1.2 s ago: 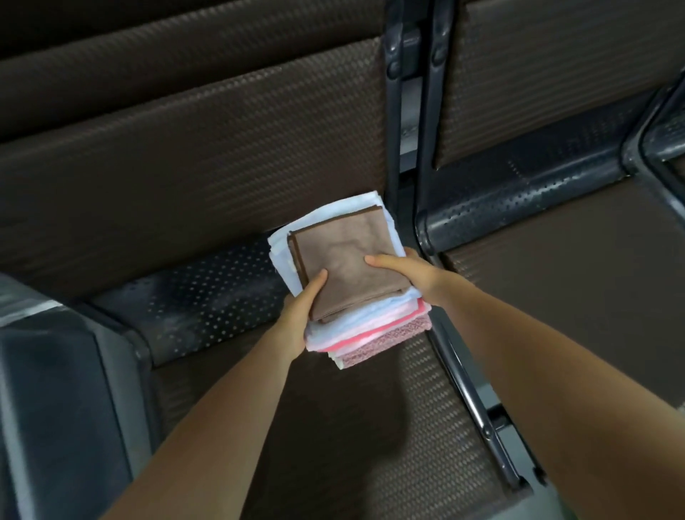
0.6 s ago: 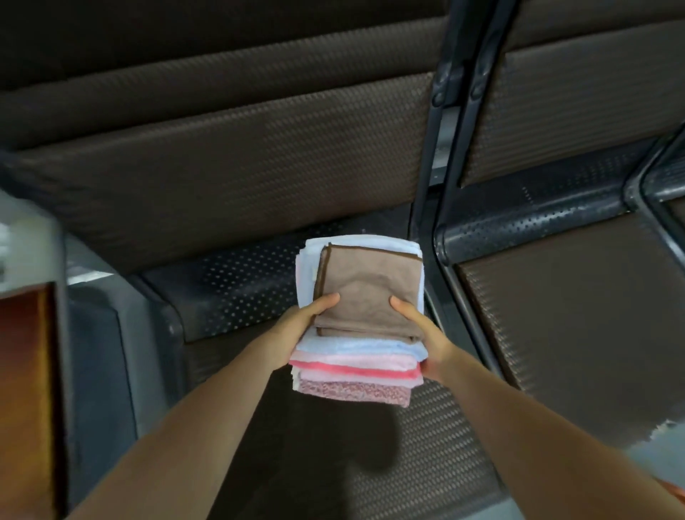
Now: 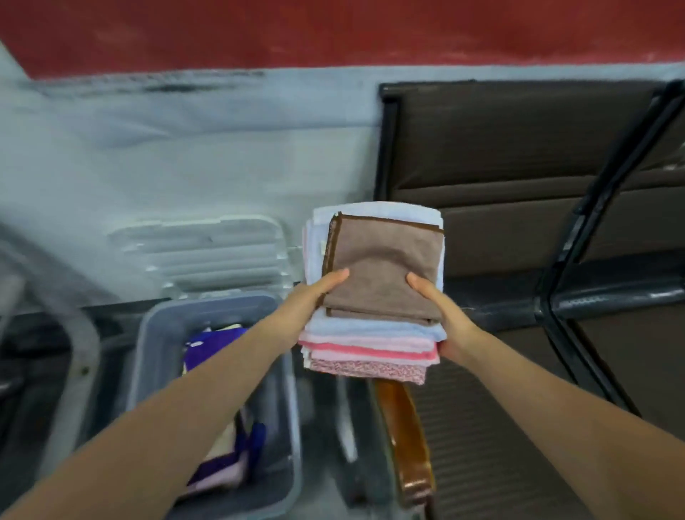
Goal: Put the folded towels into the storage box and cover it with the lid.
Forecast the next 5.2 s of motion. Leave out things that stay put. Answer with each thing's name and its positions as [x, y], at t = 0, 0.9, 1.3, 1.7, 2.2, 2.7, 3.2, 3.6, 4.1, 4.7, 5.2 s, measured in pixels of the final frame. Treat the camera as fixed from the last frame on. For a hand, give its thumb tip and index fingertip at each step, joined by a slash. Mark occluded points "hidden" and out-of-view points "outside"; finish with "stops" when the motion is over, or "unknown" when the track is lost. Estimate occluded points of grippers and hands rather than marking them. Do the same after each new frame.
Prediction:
stack of folded towels with brown one on top: [376, 284] [212, 346] [212, 342] [218, 346] [210, 358] [210, 358] [210, 358] [210, 358] hidden hidden hidden
white plastic storage box lid: [203, 257] [203, 257] [203, 257] [203, 257] [205, 254] [215, 258] [210, 264] [183, 316] [178, 400] [214, 400] [210, 398]
left hand: [349, 274]/[352, 281] [181, 359]/[184, 356] [181, 347]/[168, 328] [186, 350]/[179, 338] [136, 254]/[141, 248] [152, 229]/[158, 238] [149, 250]/[152, 258] [116, 321]/[123, 326] [95, 481]/[98, 491] outside [147, 519]/outside
right hand: [410, 286]/[390, 286] [206, 353]/[225, 346] [208, 345]/[228, 337] [213, 339]/[229, 343] [237, 217]/[245, 220] [245, 229]/[247, 234] [257, 244]/[288, 241] [268, 316]/[281, 317] [253, 459]/[273, 454] [286, 498]/[297, 478] [272, 494]/[283, 490]

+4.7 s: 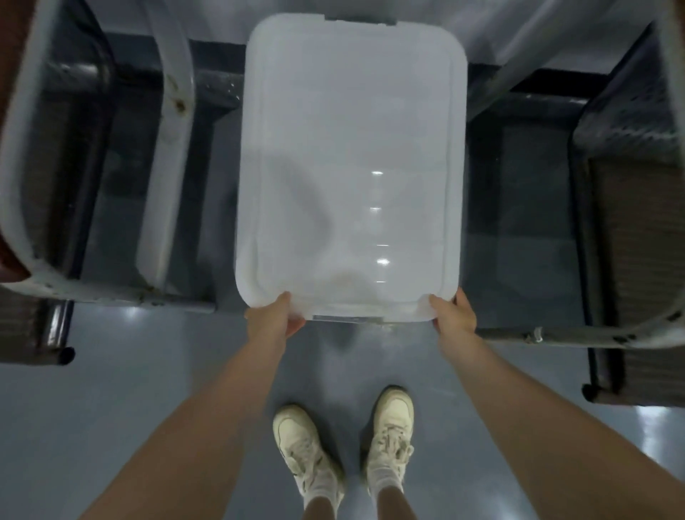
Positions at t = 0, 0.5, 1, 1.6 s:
left hand: [291, 288]/[274, 301] [271, 277]/[269, 283] [316, 298]/[312, 308] [315, 308]/[311, 288]
right hand: [426, 297]/[437, 282] [412, 289]/[416, 290] [363, 304]/[362, 310] [369, 313]/[379, 317]

